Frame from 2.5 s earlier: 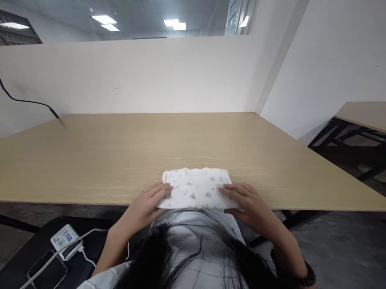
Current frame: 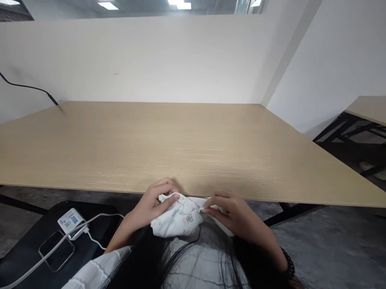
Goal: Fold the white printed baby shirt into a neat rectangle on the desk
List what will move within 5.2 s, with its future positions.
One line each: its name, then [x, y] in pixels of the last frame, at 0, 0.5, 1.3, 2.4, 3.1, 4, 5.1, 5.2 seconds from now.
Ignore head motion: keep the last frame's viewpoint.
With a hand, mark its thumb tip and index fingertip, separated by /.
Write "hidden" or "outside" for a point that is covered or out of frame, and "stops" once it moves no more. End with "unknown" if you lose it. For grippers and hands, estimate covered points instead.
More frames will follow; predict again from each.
white printed baby shirt: [184, 217] [180, 214] [179, 217] [191, 226] [194, 192] [194, 159] [196, 162] [196, 163]
left hand: [181, 196]/[180, 201] [177, 181]/[174, 187] [181, 184]/[179, 192] [157, 186]/[192, 185] [147, 155]/[144, 162] [161, 141]/[156, 137] [194, 141]/[193, 139] [195, 143]/[193, 141]
right hand: [207, 210]/[206, 213] [206, 205]/[199, 206] [207, 207]/[197, 208] [216, 209]/[212, 210] [283, 167]/[283, 169] [226, 136]/[229, 136] [199, 145]/[197, 144] [199, 145]/[196, 143]

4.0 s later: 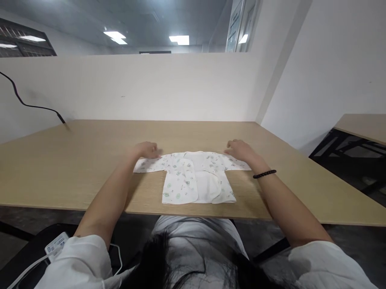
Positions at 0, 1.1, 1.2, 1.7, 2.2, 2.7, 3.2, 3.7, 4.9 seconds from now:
left hand: [163, 158]/[157, 154] [194, 158]/[193, 155] [195, 160]/[193, 157] [195, 161]/[192, 159] [195, 161]/[191, 160] [193, 162]/[192, 162] [192, 169]/[191, 170] [196, 171]/[193, 173] [194, 174]/[190, 173]
right hand: [225, 153]/[228, 153] [199, 161]/[197, 161] [199, 161]/[197, 160] [195, 161]/[197, 162] [197, 162]/[197, 164] [197, 159]/[197, 159] [200, 169]/[200, 171] [199, 170]/[199, 172] [191, 179]/[206, 176]

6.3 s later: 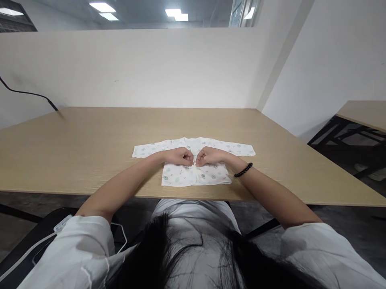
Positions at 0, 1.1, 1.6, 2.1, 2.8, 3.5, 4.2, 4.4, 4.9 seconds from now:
white printed baby shirt: [195, 167] [193, 129] [193, 158] [193, 157] [193, 157] [193, 157] [194, 180] [193, 182] [193, 168]
left hand: [190, 167]/[189, 167] [145, 119]/[142, 118] [134, 152]/[136, 154] [140, 151]/[138, 150] [170, 132]/[176, 125] [174, 181]/[178, 159] [163, 206]/[175, 184] [156, 195]/[175, 188] [163, 164]/[158, 153]
right hand: [199, 167]/[199, 168] [242, 117]/[244, 119] [247, 150]/[251, 144] [244, 146]/[248, 142] [209, 150]/[202, 145] [200, 160]/[195, 157] [243, 235]/[219, 191] [238, 205]/[218, 187] [225, 161]/[226, 153]

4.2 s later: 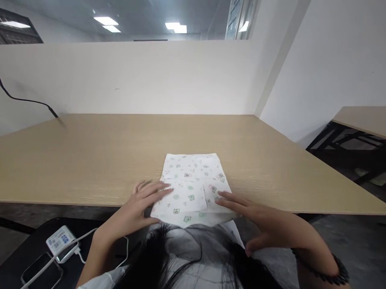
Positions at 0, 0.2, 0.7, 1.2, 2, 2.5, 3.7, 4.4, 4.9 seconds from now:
white printed baby shirt: [193, 189] [192, 190] [192, 176] [191, 176] [190, 175] [190, 176] [201, 260] [200, 258] [198, 249]
left hand: [161, 217]/[174, 193] [154, 205]/[174, 197] [162, 172]/[157, 161] [164, 176]/[165, 175] [182, 215]/[183, 180] [165, 212]/[171, 188] [192, 251]/[202, 250] [199, 242]/[189, 253] [192, 215]/[178, 232]
right hand: [245, 248]/[219, 200] [239, 215]/[217, 196] [224, 169]/[225, 161] [220, 173]/[217, 170] [204, 197]/[210, 171] [213, 215]/[209, 184] [208, 254]/[202, 254] [205, 238]/[204, 243] unknown

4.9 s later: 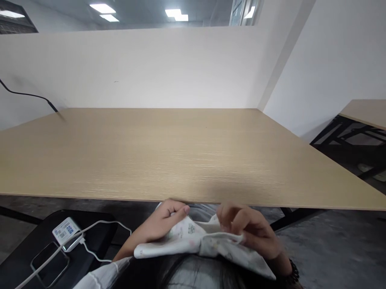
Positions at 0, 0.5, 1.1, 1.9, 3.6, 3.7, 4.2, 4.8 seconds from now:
white printed baby shirt: [198, 242] [191, 220] [191, 220] [204, 234] [209, 184] [205, 172] [195, 172] [195, 170]
left hand: [192, 209]/[178, 226] [165, 188]/[158, 200] [185, 208]/[185, 195] [201, 246]/[201, 248] [154, 149]/[142, 151] [161, 133]/[151, 134] [166, 155]/[159, 151] [193, 153]/[192, 154]

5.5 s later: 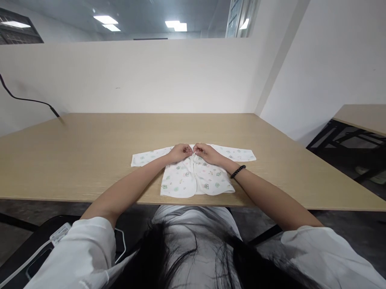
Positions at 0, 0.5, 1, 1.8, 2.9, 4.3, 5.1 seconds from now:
left hand: [194, 155]/[192, 155] [192, 156]/[193, 156] [192, 156]/[191, 157] [189, 157]/[188, 158] [191, 160]/[188, 161] [194, 167]/[189, 167] [193, 166]/[186, 165]
right hand: [196, 153]/[194, 154] [195, 155]/[195, 156] [195, 155]/[193, 157] [195, 155]/[193, 156] [191, 165]/[197, 165] [199, 164]/[197, 166] [195, 166]/[198, 167]

